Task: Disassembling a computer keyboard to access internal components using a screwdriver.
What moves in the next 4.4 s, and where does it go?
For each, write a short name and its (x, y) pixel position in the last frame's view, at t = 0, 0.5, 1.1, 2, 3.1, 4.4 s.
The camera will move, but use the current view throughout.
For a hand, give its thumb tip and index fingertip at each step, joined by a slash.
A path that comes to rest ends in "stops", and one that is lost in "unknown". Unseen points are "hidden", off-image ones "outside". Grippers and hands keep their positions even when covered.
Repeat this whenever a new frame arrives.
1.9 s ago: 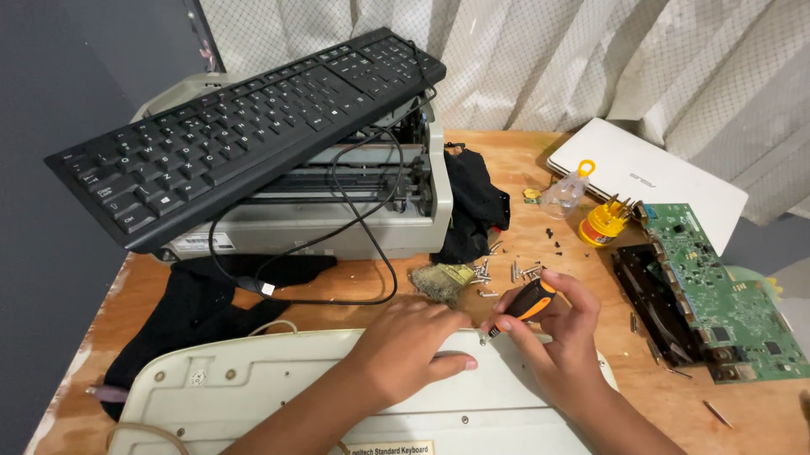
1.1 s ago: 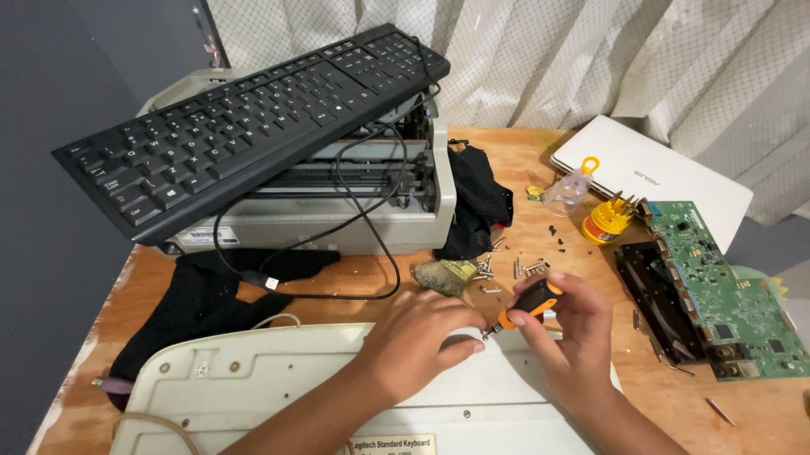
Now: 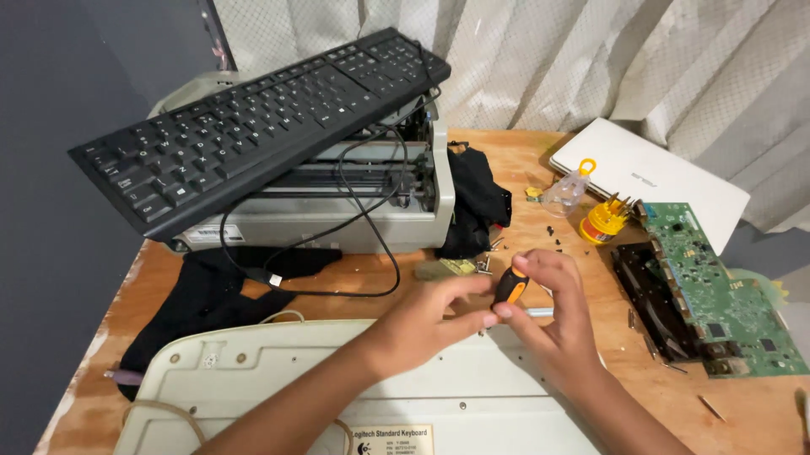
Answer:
left hand: (494, 318)/(506, 286) (510, 318)/(513, 288) (503, 323)/(510, 283) (501, 321)/(495, 276) (514, 321)/(478, 270) (505, 318)/(465, 272)
right hand: (502, 304)/(522, 262) (508, 307)/(518, 277) (517, 303)/(512, 275) (517, 305)/(508, 269) (520, 313)/(498, 276) (499, 306)/(493, 271)

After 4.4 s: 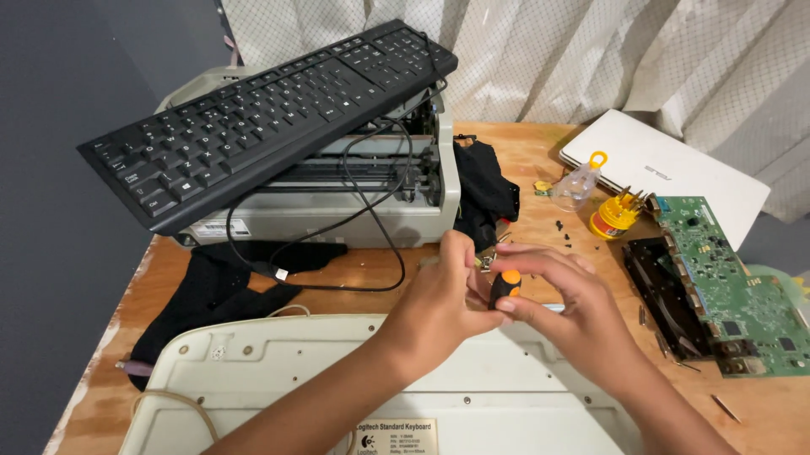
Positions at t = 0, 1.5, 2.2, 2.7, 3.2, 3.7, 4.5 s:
orange and black screwdriver: (505, 289) (513, 295) (522, 291) (518, 292) stops
left hand: (509, 319)/(468, 272) (497, 313)/(484, 270) (504, 314)/(487, 268) (509, 323)/(476, 282) (504, 321)/(503, 268) (517, 324)/(474, 278) (518, 323)/(484, 274)
right hand: (501, 307)/(496, 271) (521, 303)/(512, 271) (519, 302)/(531, 266) (518, 309)/(522, 273) (518, 310)/(507, 275) (503, 311)/(521, 276) (508, 303)/(510, 273)

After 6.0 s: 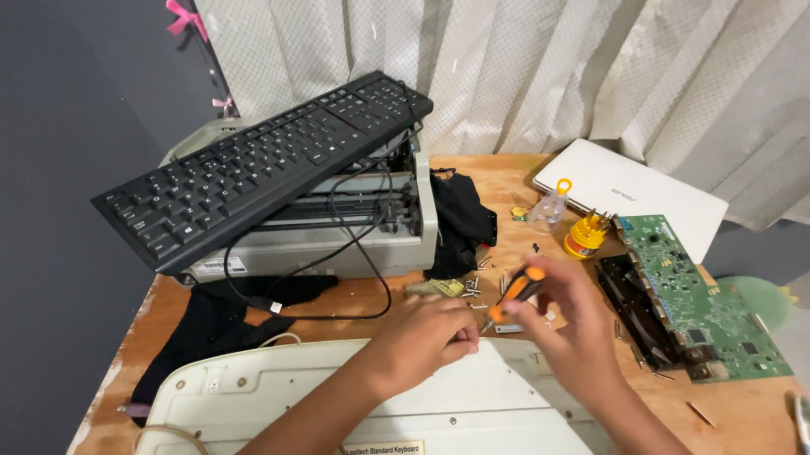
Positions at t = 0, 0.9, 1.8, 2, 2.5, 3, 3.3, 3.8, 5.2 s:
orange and black screwdriver: (515, 293) (664, 241) (695, 350) (636, 391) (631, 390) (591, 390) (598, 391) (608, 394) (611, 386)
left hand: (476, 349)/(469, 342) (496, 302)/(496, 294) (458, 408)/(474, 358) (457, 409)/(474, 358) (457, 409)/(473, 357) (457, 408)/(472, 358) (519, 426)/(543, 368) (590, 421)/(597, 391) (609, 419)/(596, 387)
right hand: (512, 307)/(535, 258) (667, 243)/(732, 214) (683, 372)/(737, 316) (626, 405)/(673, 363) (623, 400)/(668, 362) (587, 410)/(600, 367) (597, 397)/(606, 359) (618, 409)/(603, 373) (602, 392)/(624, 368)

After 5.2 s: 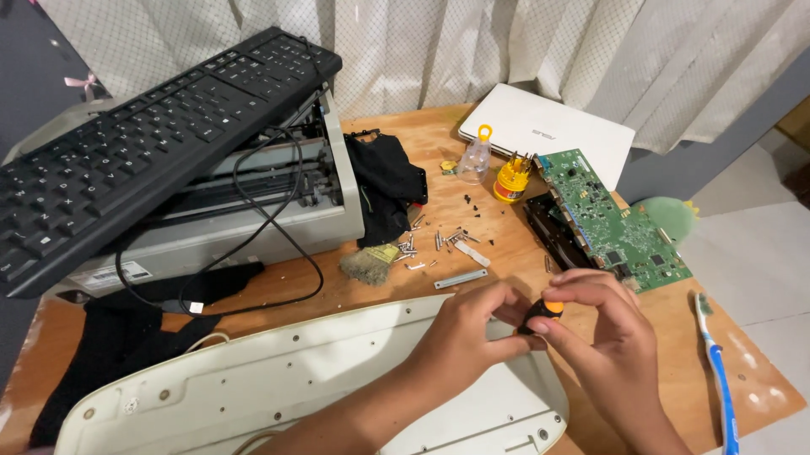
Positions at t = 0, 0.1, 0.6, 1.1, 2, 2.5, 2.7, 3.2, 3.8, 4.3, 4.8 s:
orange and black screwdriver: (540, 316) (539, 316) (537, 316) (542, 328) (540, 331) (542, 332) (543, 317) (563, 322) (614, 304) (621, 300) (551, 309)
left hand: (542, 347)/(528, 320) (540, 346)/(529, 319) (528, 342)/(531, 281) (537, 352)/(529, 293) (542, 356)/(515, 301) (544, 355)/(520, 296) (533, 352)/(526, 287) (518, 364)/(509, 347) (450, 250)/(444, 259) (440, 255)/(432, 242) (372, 431)/(386, 332)
right hand: (533, 323)/(550, 297) (537, 322)/(549, 296) (553, 323)/(536, 295) (548, 336)/(555, 312) (547, 346)/(537, 310) (538, 341)/(535, 308) (556, 326)/(552, 290) (561, 330)/(584, 291) (621, 303)/(661, 284) (627, 296)/(666, 276) (555, 309)/(585, 282)

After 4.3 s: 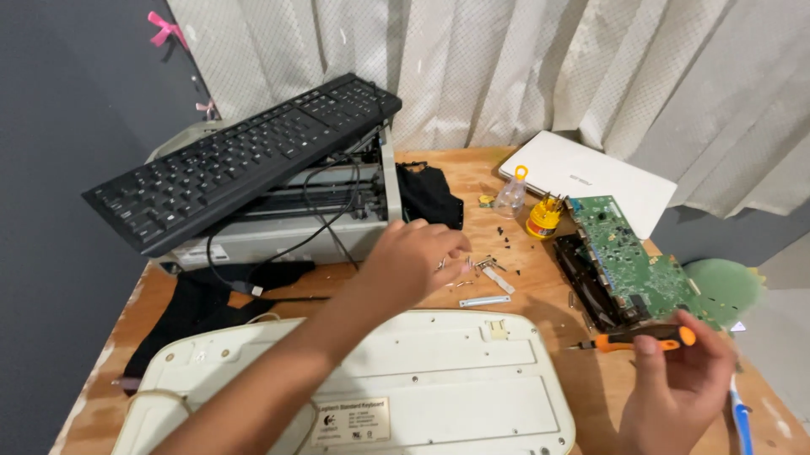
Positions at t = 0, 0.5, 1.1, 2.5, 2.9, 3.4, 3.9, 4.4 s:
orange and black screwdriver: (637, 339) (560, 332) (440, 341) (421, 355) (415, 351) (418, 355) (418, 359) (427, 356)
left hand: (466, 275)/(461, 263) (386, 417)/(410, 336) (394, 426)/(415, 339) (415, 377)/(398, 325) (405, 373)/(406, 307) (408, 376)/(401, 317) (414, 382)/(405, 327) (415, 375)/(406, 321)
right hand: (643, 336)/(682, 320) (564, 333)/(594, 311) (432, 351)/(453, 318) (408, 377)/(424, 337) (416, 368)/(415, 341) (413, 376)/(430, 333) (418, 387)/(415, 350) (427, 376)/(423, 350)

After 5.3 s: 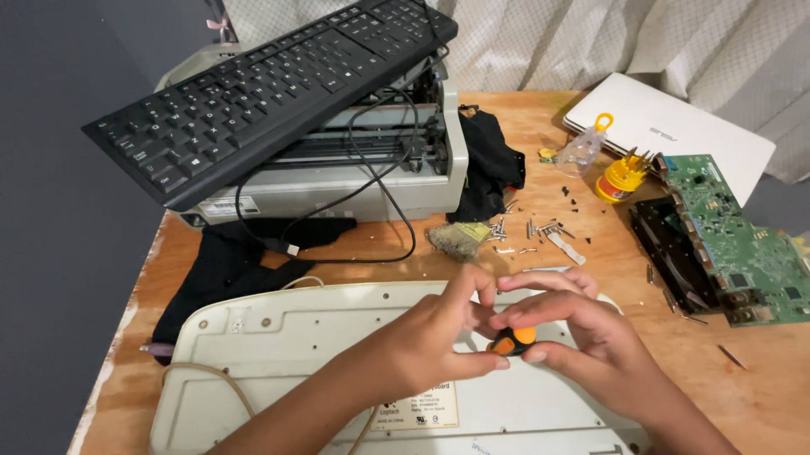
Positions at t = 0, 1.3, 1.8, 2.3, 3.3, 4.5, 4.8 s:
orange and black screwdriver: (511, 340) (511, 342) (513, 335) (513, 347) (524, 330) (712, 221) (725, 226)
left hand: (505, 368)/(486, 309) (503, 371)/(483, 312) (501, 362)/(490, 294) (506, 373)/(492, 292) (485, 371)/(482, 351) (524, 233)/(534, 226) (517, 310)/(522, 270)
right hand: (526, 359)/(512, 330) (520, 361)/(500, 339) (520, 355)/(526, 323) (517, 365)/(510, 335) (524, 349)/(516, 289) (714, 227)/(763, 193) (728, 227)/(781, 205)

